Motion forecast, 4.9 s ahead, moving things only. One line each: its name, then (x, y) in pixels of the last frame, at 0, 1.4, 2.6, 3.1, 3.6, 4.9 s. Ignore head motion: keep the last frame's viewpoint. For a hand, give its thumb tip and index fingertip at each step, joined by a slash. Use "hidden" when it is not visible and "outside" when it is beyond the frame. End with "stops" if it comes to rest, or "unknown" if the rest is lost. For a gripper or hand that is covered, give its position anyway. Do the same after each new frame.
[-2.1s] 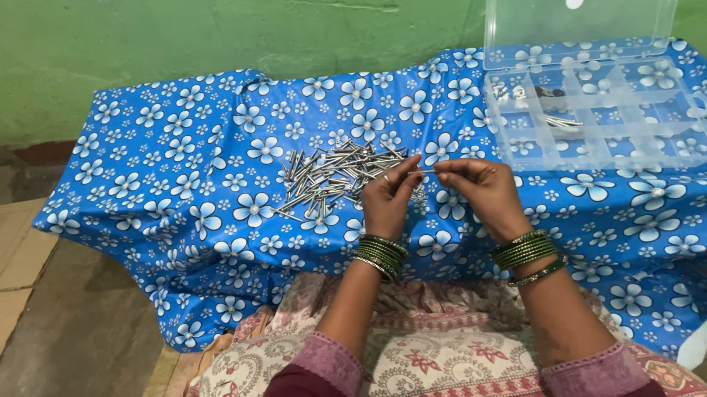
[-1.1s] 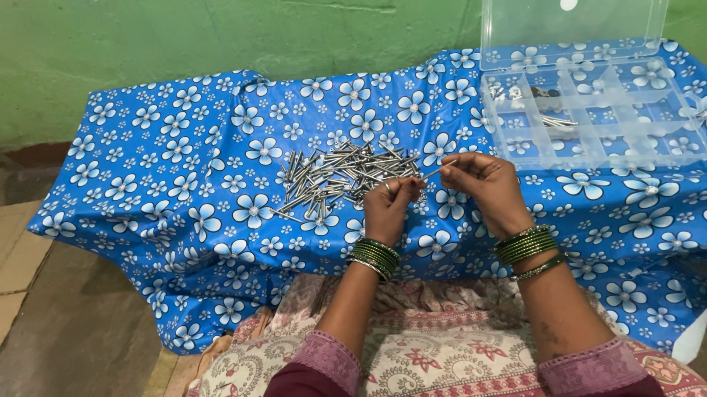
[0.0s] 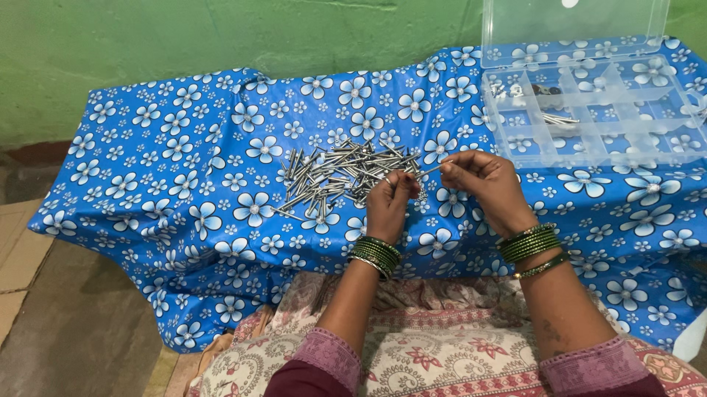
long silver screw: (434, 169) (426, 179) (508, 111) hidden hidden hidden
left hand: (410, 174)/(417, 187) (423, 187)/(422, 183) (425, 186)/(428, 182) (427, 186)/(429, 181) (347, 160)/(348, 156) (322, 159)/(321, 158)
right hand: (448, 169)/(445, 166) (431, 184)/(430, 173) (520, 104)/(525, 96) (446, 169)/(444, 159) (431, 186)/(426, 174) (430, 186)/(423, 175)

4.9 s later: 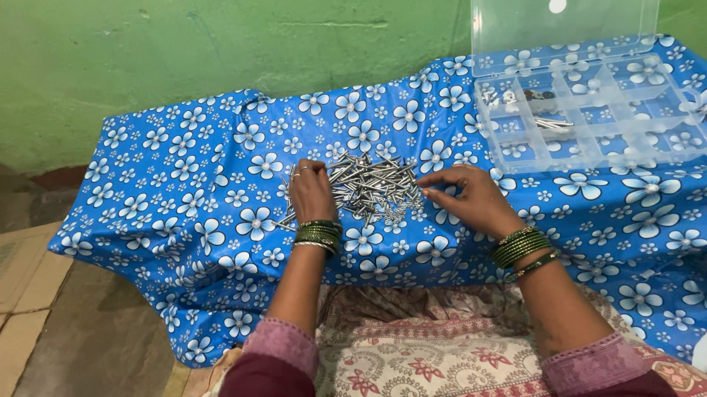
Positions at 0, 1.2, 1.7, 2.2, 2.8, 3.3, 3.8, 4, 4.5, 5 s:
long silver screw: hidden (411, 183) (422, 185) (429, 186) (429, 188) (427, 188) (427, 190) (428, 186) (515, 111) (502, 112)
left hand: (324, 171)/(322, 170) (401, 187)/(383, 175) (414, 191)/(417, 182) (419, 195)/(424, 187) (420, 197)/(416, 177) (412, 196)/(392, 167) (415, 199)/(395, 165) (416, 198)/(394, 165) (421, 202)/(423, 183) (423, 203)/(427, 186)
right hand: (427, 194)/(420, 183) (434, 193)/(431, 183) (428, 197)/(426, 182) (436, 191)/(433, 181) (436, 192)/(433, 184) (432, 195)/(431, 186) (430, 197)/(428, 187) (433, 190)/(430, 182) (514, 118)/(513, 108) (512, 117)/(506, 113)

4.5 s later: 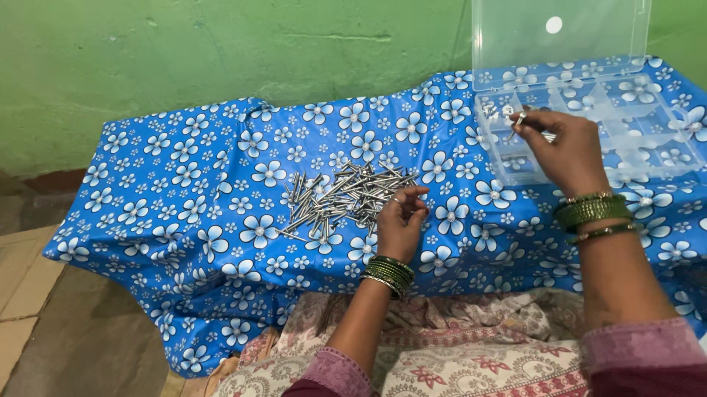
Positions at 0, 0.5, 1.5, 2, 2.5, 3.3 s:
left hand: (424, 211)/(426, 192) (425, 212)/(430, 195) (374, 179)/(375, 173) (345, 177)/(343, 176) (384, 180)/(378, 174) (442, 224)/(430, 202)
right hand: (516, 131)/(515, 120) (513, 129)/(507, 126) (448, 206)/(448, 198) (450, 214)/(451, 203) (461, 219)/(461, 199) (477, 235)/(473, 224)

